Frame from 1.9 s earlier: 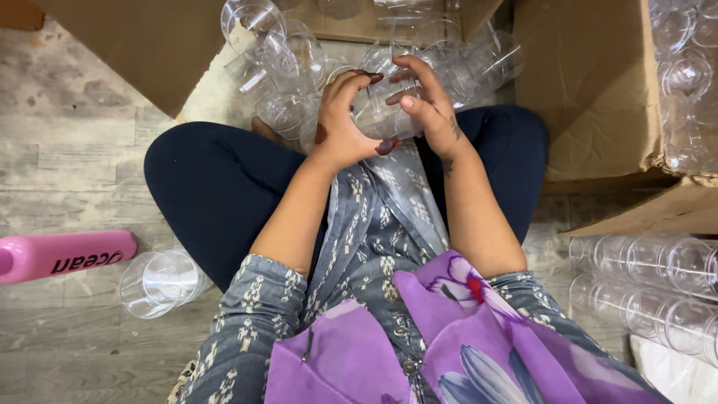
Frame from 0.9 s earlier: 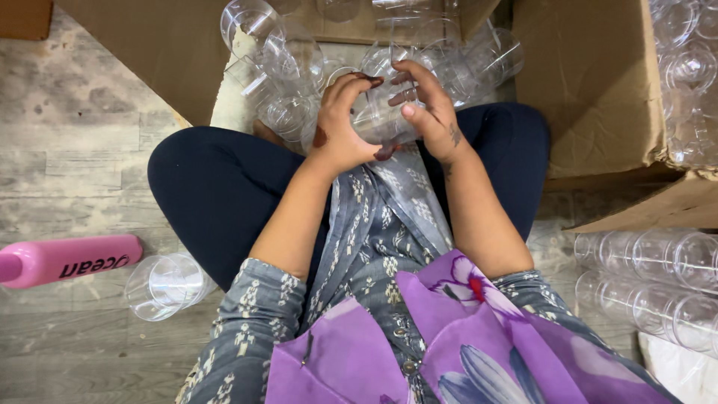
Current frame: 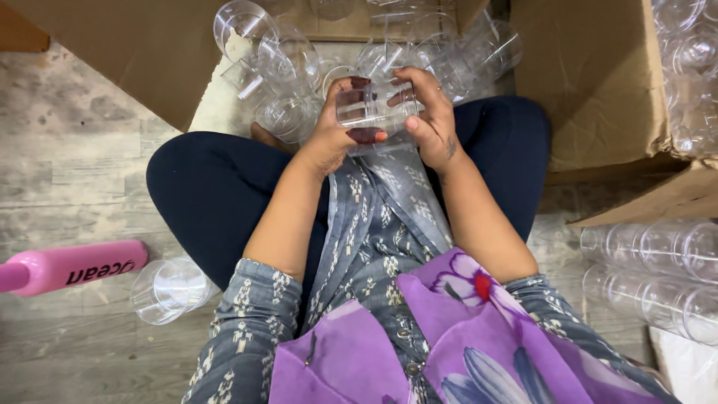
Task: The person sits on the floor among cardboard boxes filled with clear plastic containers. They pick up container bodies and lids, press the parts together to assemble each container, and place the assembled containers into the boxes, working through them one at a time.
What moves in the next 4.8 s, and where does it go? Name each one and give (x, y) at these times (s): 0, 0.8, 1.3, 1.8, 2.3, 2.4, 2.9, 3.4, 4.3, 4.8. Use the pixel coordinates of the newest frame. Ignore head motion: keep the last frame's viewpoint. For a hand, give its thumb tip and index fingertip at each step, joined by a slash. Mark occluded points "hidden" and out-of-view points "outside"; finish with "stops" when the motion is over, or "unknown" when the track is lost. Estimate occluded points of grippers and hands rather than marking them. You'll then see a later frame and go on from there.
clear plastic container: (359, 116) (370, 119) (356, 101) (360, 109) (360, 110) (360, 111) (368, 121) (400, 149) (325, 195) hidden
clear plastic container: (396, 112) (399, 120) (397, 96) (398, 109) (399, 109) (401, 110) (402, 116) (416, 149) (611, 251) (491, 253)
left hand: (380, 140)/(365, 85) (383, 147)/(365, 88) (387, 125)/(347, 65) (380, 138)/(363, 79) (385, 144)/(358, 81) (388, 145)/(359, 81) (392, 151)/(361, 89) (407, 194)/(391, 120) (356, 228)/(315, 148) (489, 301)/(491, 204)
right hand: (407, 122)/(399, 74) (415, 84)/(384, 88) (420, 101)/(404, 66) (405, 152)/(404, 64) (404, 149)/(400, 69) (406, 148)/(400, 69) (405, 140)/(398, 77) (403, 174)/(428, 121) (581, 271)/(639, 225) (469, 309)/(521, 246)

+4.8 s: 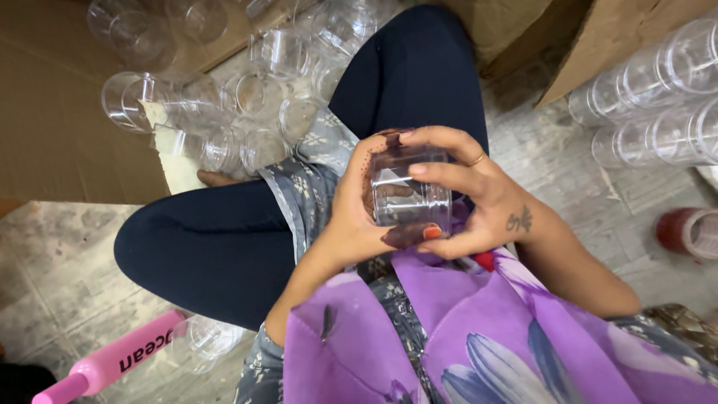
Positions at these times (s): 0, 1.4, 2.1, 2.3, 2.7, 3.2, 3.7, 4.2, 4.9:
clear plastic container: hidden hidden (328, 219) (328, 219) (328, 219) (328, 219) (328, 219) (358, 220) (320, 201)
clear plastic container: (411, 189) (404, 195) (408, 207) (409, 216) (426, 215) (444, 218) (443, 222) (529, 140) (542, 141)
left hand: (432, 235)/(397, 138) (431, 233)/(390, 156) (442, 246)/(390, 163) (441, 262)/(394, 167) (442, 253)/(414, 166) (461, 263)/(422, 170) (464, 265)/(414, 175) (372, 249)/(349, 176) (328, 242)/(306, 166)
right hand: (423, 249)/(414, 172) (438, 239)/(415, 160) (440, 248)/(423, 162) (446, 259)/(429, 171) (448, 262)/(442, 165) (469, 268)/(455, 163) (469, 269)/(447, 166) (524, 173)/(571, 114) (534, 139)/(559, 116)

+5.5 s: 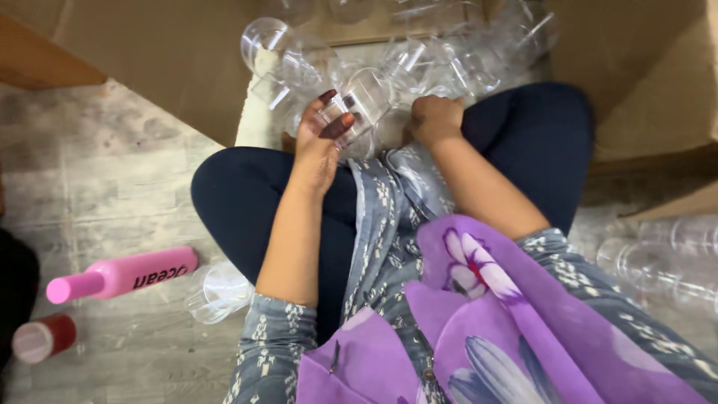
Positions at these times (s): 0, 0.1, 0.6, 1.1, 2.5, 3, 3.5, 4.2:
clear plastic container: (357, 109) (355, 107) (371, 116) (376, 129) (570, 198) (672, 281) (662, 278) (644, 273)
clear plastic container: hidden hidden hidden hidden hidden hidden (278, 58) (300, 93)
clear round plastic lid: hidden hidden (414, 95) (395, 124) (585, 215) (677, 285) hidden hidden
left hand: (349, 122)/(334, 91) (332, 111)/(331, 96) (351, 114)/(349, 89) (385, 150)/(371, 98) unknown
right hand: (411, 126)/(420, 117) (412, 124)/(416, 114) (430, 98)/(420, 72) (409, 166)/(394, 90) (534, 244)/(620, 185) (625, 282)/(690, 290) (593, 236)/(629, 224) (386, 135)/(382, 84)

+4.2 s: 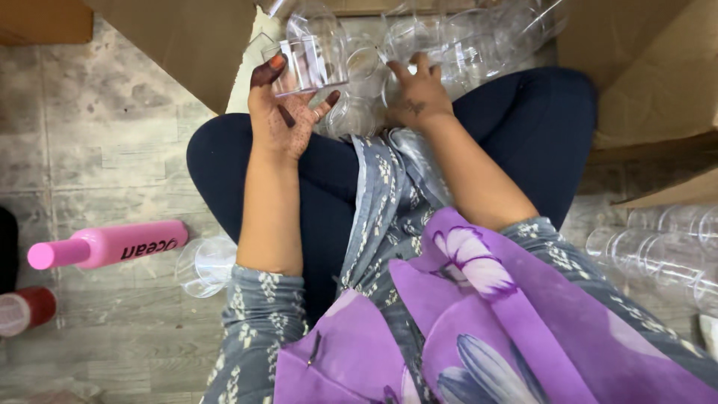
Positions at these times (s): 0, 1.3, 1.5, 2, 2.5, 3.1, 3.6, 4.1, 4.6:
clear plastic container: (307, 63) (395, 118) (398, 118) (402, 123) (398, 127) (399, 124) (397, 127) (407, 104) (515, 118)
clear round plastic lid: (402, 85) (419, 118) (423, 119) (426, 124) (421, 126) (422, 124) (420, 126) (413, 112) (526, 119)
left hand: (275, 64)/(293, 50) (410, 137)/(405, 81) (411, 140)/(405, 82) (408, 124)/(404, 92) (402, 120)/(400, 96) (409, 128)/(400, 90) (404, 131)/(398, 95) (384, 110)/(395, 72) (359, 87)/(376, 85)
right hand: (388, 115)/(387, 61) (408, 166)/(429, 80) (407, 165)/(426, 84) (414, 161)/(423, 89) (412, 163)/(417, 89) (411, 165)/(416, 90) (412, 167)/(417, 90) (443, 102)/(426, 92) (559, 157)/(509, 153)

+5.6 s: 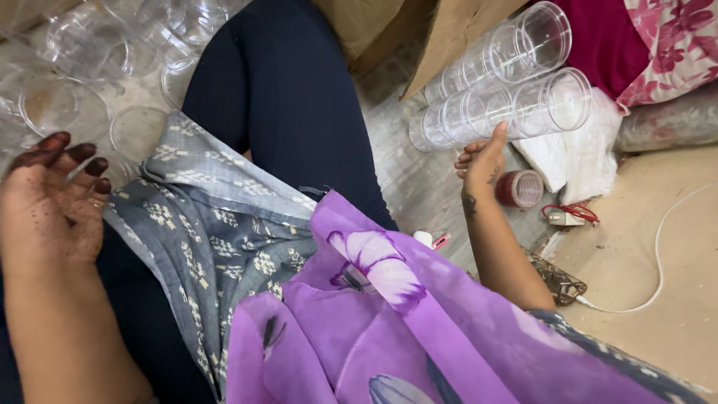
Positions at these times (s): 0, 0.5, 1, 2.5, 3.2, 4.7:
clear plastic container: hidden hidden hidden (91, 110) (152, 131) (174, 132)
clear round plastic lid: hidden hidden hidden hidden (168, 32) (186, 102)
left hand: (47, 152)/(60, 145) (54, 146)/(66, 139) (66, 149)/(76, 139) (151, 135)/(13, 76) (169, 146)/(122, 107) (213, 170)/(152, 95)
right hand: (506, 127)/(469, 150) (495, 145)/(457, 146) (475, 123)/(439, 125) (168, 19)/(154, 1) (180, 86)/(147, 32) (192, 143)/(157, 68)

